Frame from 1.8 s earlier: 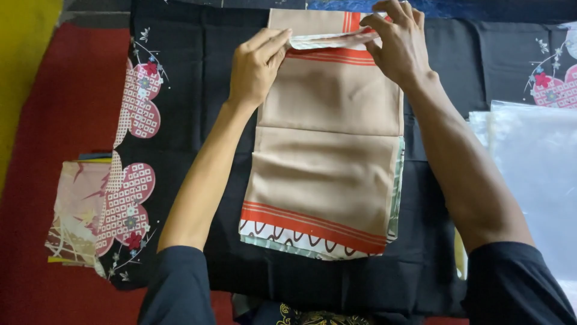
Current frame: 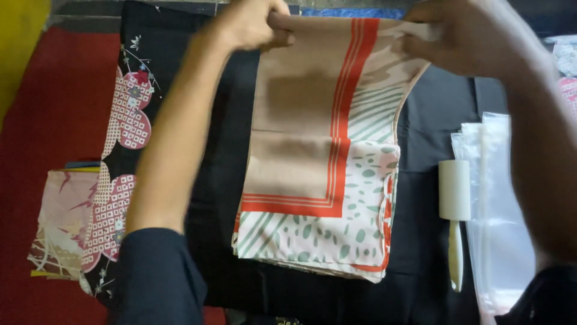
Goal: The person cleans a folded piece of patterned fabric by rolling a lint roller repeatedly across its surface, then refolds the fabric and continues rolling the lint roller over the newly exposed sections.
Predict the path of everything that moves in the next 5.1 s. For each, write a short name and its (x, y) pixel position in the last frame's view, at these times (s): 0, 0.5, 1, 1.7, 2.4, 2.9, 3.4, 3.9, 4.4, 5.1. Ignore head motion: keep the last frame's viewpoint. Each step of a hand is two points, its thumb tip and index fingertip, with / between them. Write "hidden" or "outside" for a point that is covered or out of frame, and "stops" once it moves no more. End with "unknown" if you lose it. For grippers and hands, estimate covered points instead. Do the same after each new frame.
beige patterned scarf with orange border: (325, 140) (348, 113) (340, 111) (331, 110) stops
white lint roller: (454, 206) (454, 206) (454, 206) (454, 206) (454, 206) (445, 146) (371, 158) (367, 124) (331, 133) (327, 71)
left hand: (289, 43)/(281, 36) (263, 80)/(253, 45) (268, 82)/(266, 61) (265, 208)/(275, 207) (312, 226)/(302, 207) (370, 264)/(374, 208) (369, 268)/(377, 212) (371, 272)/(381, 214) (314, 229)/(303, 206) (301, 228)/(292, 207)

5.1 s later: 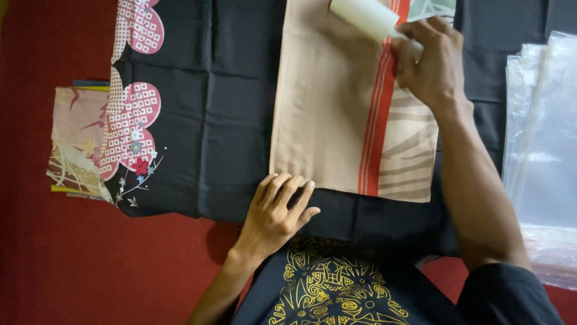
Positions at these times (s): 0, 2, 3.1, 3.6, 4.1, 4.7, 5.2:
white lint roller: (374, 20) hidden outside (350, 92) outside (399, 71) outside
left hand: (320, 207)/(311, 184) (346, 215)/(342, 183) (317, 179)/(305, 146) (349, 226)/(346, 182) (351, 227)/(350, 182) (355, 242)/(368, 186) (363, 247)/(376, 189)

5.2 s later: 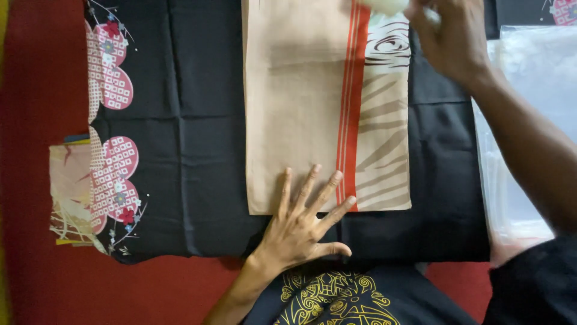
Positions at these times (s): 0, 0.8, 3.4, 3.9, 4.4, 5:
white lint roller: (395, 5) (405, 20) (283, 17) (293, 128) (317, 113) (339, 114)
left hand: (352, 256)/(357, 197) (368, 265)/(378, 207) (193, 125)/(195, 112) (263, 58)/(259, 49) (285, 47)/(278, 52) (303, 48)/(295, 54)
right hand: (414, 21)/(415, 27) (433, 30)/(434, 28) (303, 15)/(317, 24) (322, 133)/(330, 145) (344, 125)/(344, 115) (368, 124)/(368, 121)

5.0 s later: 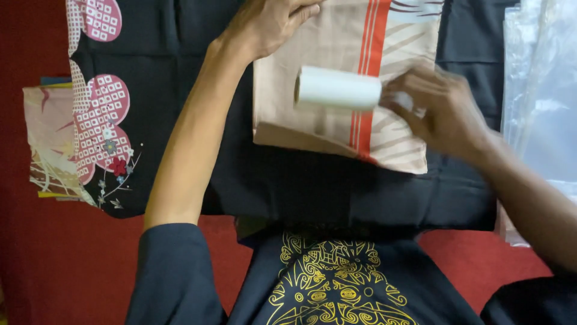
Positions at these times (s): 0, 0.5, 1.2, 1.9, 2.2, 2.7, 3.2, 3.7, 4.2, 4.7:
beige patterned scarf with orange border: (344, 56) (344, 56) (344, 56) (344, 56) (344, 56) (344, 56) (344, 56) (344, 56) (350, 28) (349, 22)
white lint roller: (352, 90) (346, 140) (371, 98) (396, 131) (436, 121) (397, 47) outside outside (446, 123) (474, 104)
left hand: (316, 10)/(306, 17) (321, 24)/(335, 14) (346, 41)/(361, 25) (361, 64)/(373, 33) (354, 81)/(366, 45) (352, 215)/(388, 160) (355, 217)/(391, 160) (343, 201)/(364, 160) (272, 166)/(277, 156) (265, 153)/(269, 149)
right hand: (382, 104)/(383, 100) (386, 133)/(372, 136) (402, 105)/(397, 93) (427, 139)/(418, 122) (474, 135)/(464, 125) (424, 58)/(425, 48) unknown

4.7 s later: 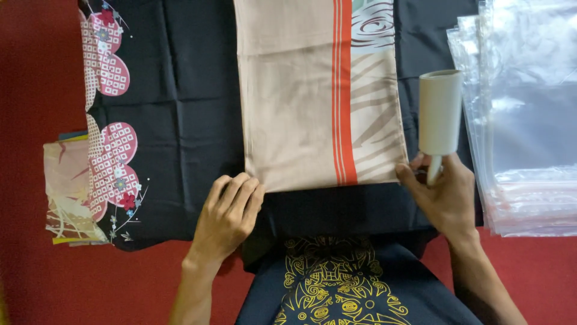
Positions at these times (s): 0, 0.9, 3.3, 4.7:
beige patterned scarf with orange border: (318, 72) (312, 105) stops
white lint roller: (439, 126) outside hidden (290, 63)
left hand: (259, 190)/(262, 186) (333, 214)/(333, 170) (300, 201)/(289, 151) (315, 169)/(300, 110)
right hand: (401, 168)/(418, 167) outside unknown

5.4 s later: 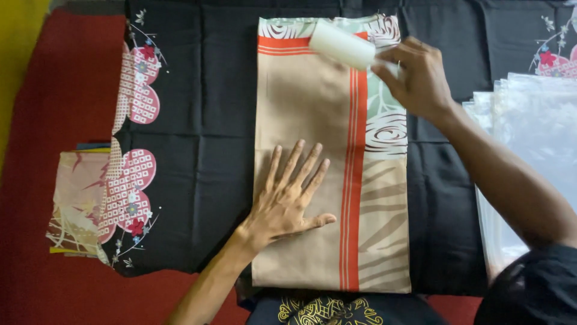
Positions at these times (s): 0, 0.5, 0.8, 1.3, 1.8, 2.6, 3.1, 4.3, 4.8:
white lint roller: (352, 51) (364, 73) (395, 21) (375, 106) (426, 36) (434, 38) (342, 105) hidden (355, 48)
left hand: (336, 221)/(330, 160) (350, 235)/(353, 173) (351, 236)/(355, 174) (366, 269)/(386, 213) (367, 282)/(385, 219) (367, 292)/(375, 226) (345, 272)/(340, 211) stops
right hand: (373, 67)/(377, 59) (383, 83)/(385, 76) (407, 33)/(410, 32) (396, 116)/(396, 107) (438, 49)/(441, 55) (442, 57)/(448, 56) (367, 111)/(364, 105) unknown

